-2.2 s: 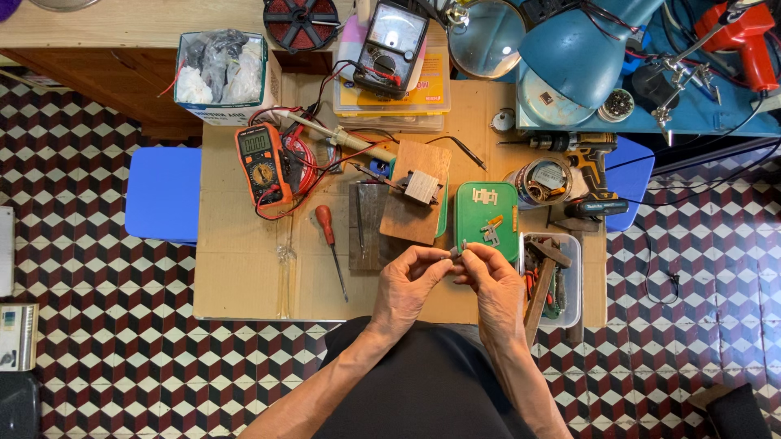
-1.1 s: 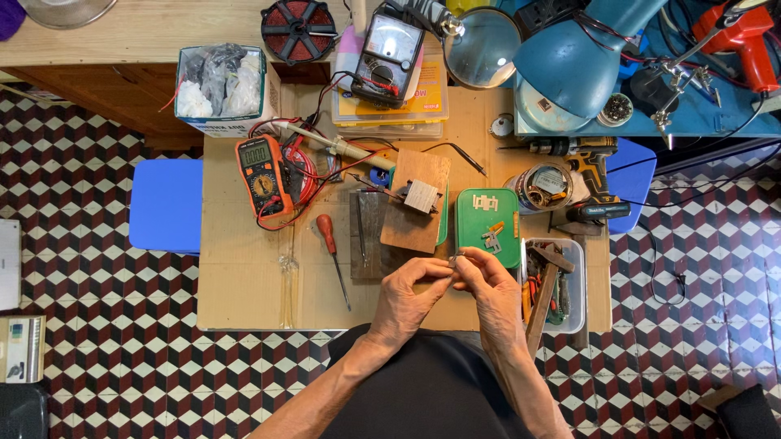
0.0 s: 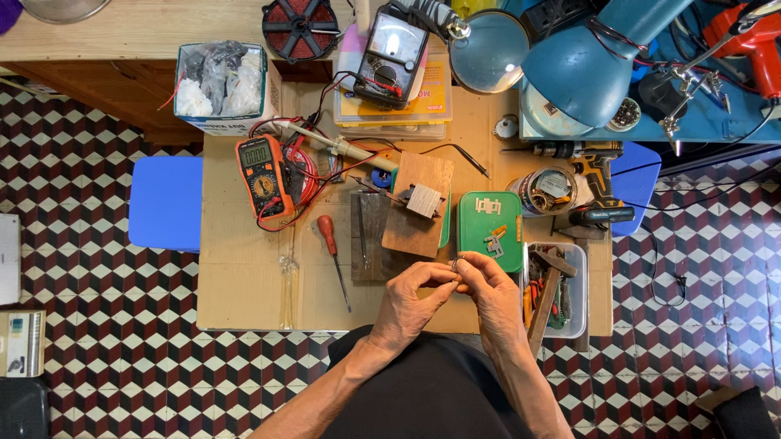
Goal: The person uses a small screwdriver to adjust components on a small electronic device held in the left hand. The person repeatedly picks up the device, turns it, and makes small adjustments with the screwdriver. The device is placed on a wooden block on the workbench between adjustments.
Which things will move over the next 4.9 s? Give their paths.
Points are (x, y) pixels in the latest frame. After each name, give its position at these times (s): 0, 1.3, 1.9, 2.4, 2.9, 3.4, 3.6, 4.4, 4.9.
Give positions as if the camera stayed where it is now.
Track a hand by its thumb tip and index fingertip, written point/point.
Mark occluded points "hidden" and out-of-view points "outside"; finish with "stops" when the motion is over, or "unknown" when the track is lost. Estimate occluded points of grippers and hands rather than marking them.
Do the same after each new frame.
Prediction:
small grey laminated transformer: (422, 202) (422, 202) (435, 207) (445, 207) (438, 207) (427, 202) stops
E-shaped metal lamination: (454, 266) (453, 266) (519, 242) (490, 230) (471, 243) stops
left hand: (453, 287)/(455, 280) (454, 286)/(455, 277) (422, 228)/(437, 182) (442, 224)/(431, 194) (435, 225)/(431, 195) (431, 220)/(420, 190) stops
right hand: (465, 265)/(461, 256) (465, 265)/(460, 258) (524, 247)/(531, 240) (499, 237)/(503, 220) (496, 242)/(504, 228) (474, 264)/(481, 254) (459, 268)/(465, 256) (453, 271)/(458, 259) (454, 270)/(458, 261)

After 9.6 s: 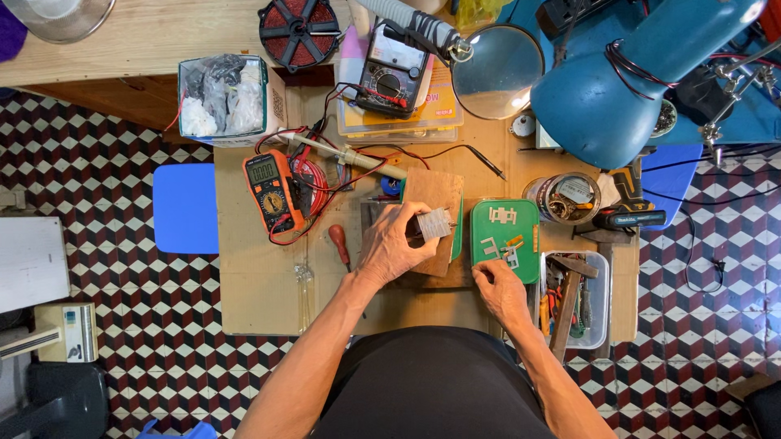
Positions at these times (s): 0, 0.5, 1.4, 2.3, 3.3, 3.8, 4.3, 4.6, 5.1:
left hand: (434, 239)/(426, 212) (436, 245)/(424, 209) (409, 225)/(414, 212) (415, 232)/(414, 221) (415, 229)/(425, 210) (436, 252)/(413, 218) (435, 245)/(413, 222) (432, 244)/(411, 222) (433, 245)/(407, 211)
right hand: (477, 272)/(477, 269) (476, 272)/(477, 271) (441, 255)/(464, 232) (424, 238)/(449, 216) (428, 244)/(448, 218) (488, 265)/(513, 247) (559, 301)/(592, 302) (552, 301)/(579, 298) (533, 267)/(536, 262)

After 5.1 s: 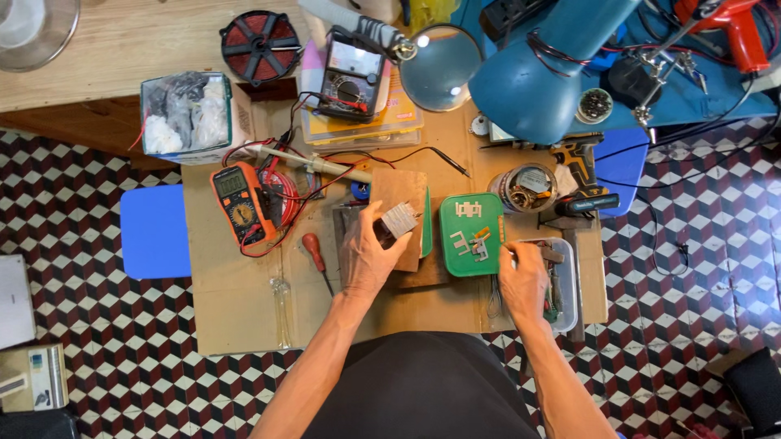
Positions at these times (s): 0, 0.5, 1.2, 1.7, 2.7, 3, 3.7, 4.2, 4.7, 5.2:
small grey laminated transformer: (397, 222) (396, 222) (398, 220) (398, 219) (408, 229) (422, 239) (406, 213) (414, 216) (411, 222) (407, 210)
E-shaped metal lamination: (475, 210) (478, 210) (463, 216) (447, 220) (480, 213) (480, 222) (458, 224) (455, 220) (463, 220) (431, 224)
left hand: (407, 235)/(379, 203) (409, 244)/(379, 200) (413, 236)/(382, 198) (405, 235)/(391, 204) (416, 243)/(397, 210) (426, 258)/(415, 217) (409, 228)/(399, 197) (418, 236)/(410, 203) (413, 237)/(406, 203) (411, 224)/(398, 190)
right hand: (505, 252)/(508, 247) (474, 217)/(482, 208) (470, 226)/(466, 221) (450, 230)/(448, 225) (485, 215)/(486, 211) (481, 226)/(484, 224) (462, 224)/(461, 224) (458, 221)/(457, 222) (468, 221)/(466, 223) (436, 230)/(438, 226)

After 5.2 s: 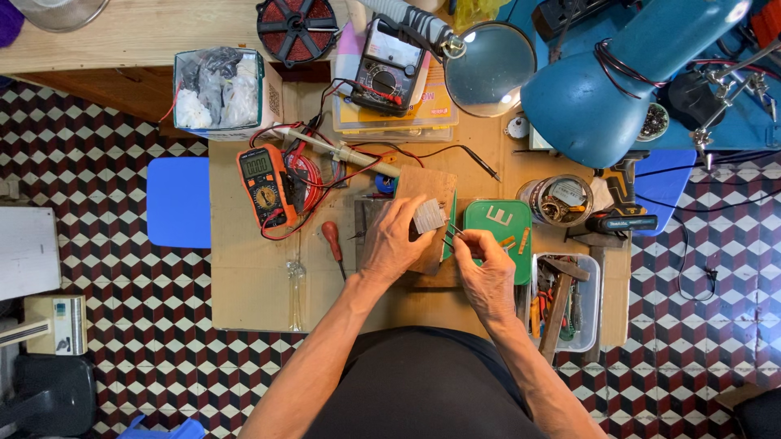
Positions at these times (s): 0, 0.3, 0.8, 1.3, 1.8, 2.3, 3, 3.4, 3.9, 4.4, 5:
E-shaped metal lamination: (453, 235) (450, 233) (445, 219) (448, 214) (449, 214) (452, 208) (467, 221) (453, 232) (454, 224) stops
left hand: (431, 232)/(421, 195) (433, 235)/(421, 200) (431, 235)/(418, 203) (437, 235)/(418, 201) (433, 236)/(422, 203) (431, 246)/(395, 217) (419, 240)/(427, 206) (432, 235)/(427, 201) (440, 228)/(417, 199) stops
right hand: (457, 242)/(459, 237) (456, 241)/(458, 234) (448, 226)/(452, 219) (453, 218)/(450, 217) (455, 219)/(455, 219) (460, 216)/(462, 209) (469, 230)/(469, 222) (457, 239)/(461, 235) (459, 231)/(462, 228) stops

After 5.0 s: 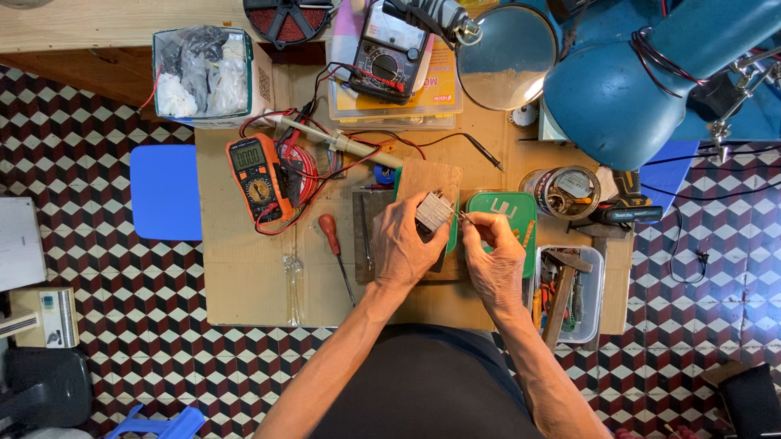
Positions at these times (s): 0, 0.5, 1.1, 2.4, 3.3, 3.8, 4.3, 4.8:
small grey laminated transformer: (433, 212) (432, 210) (431, 211) (433, 212) (443, 184) (442, 181) (443, 181) (332, 244)
left hand: (446, 224)/(424, 194) (440, 206)/(422, 196) (443, 210)/(425, 197) (447, 223)/(430, 191) (441, 202)/(453, 164) (439, 198)/(453, 163) (439, 198)/(452, 165) (340, 261)/(341, 221)
right hand: (466, 225)/(470, 221) (470, 225)/(473, 222) (467, 224)/(470, 219) (470, 226)/(472, 221) (474, 213)/(467, 205) (473, 207)/(464, 189) (464, 216)/(456, 193) (371, 327)/(371, 300)

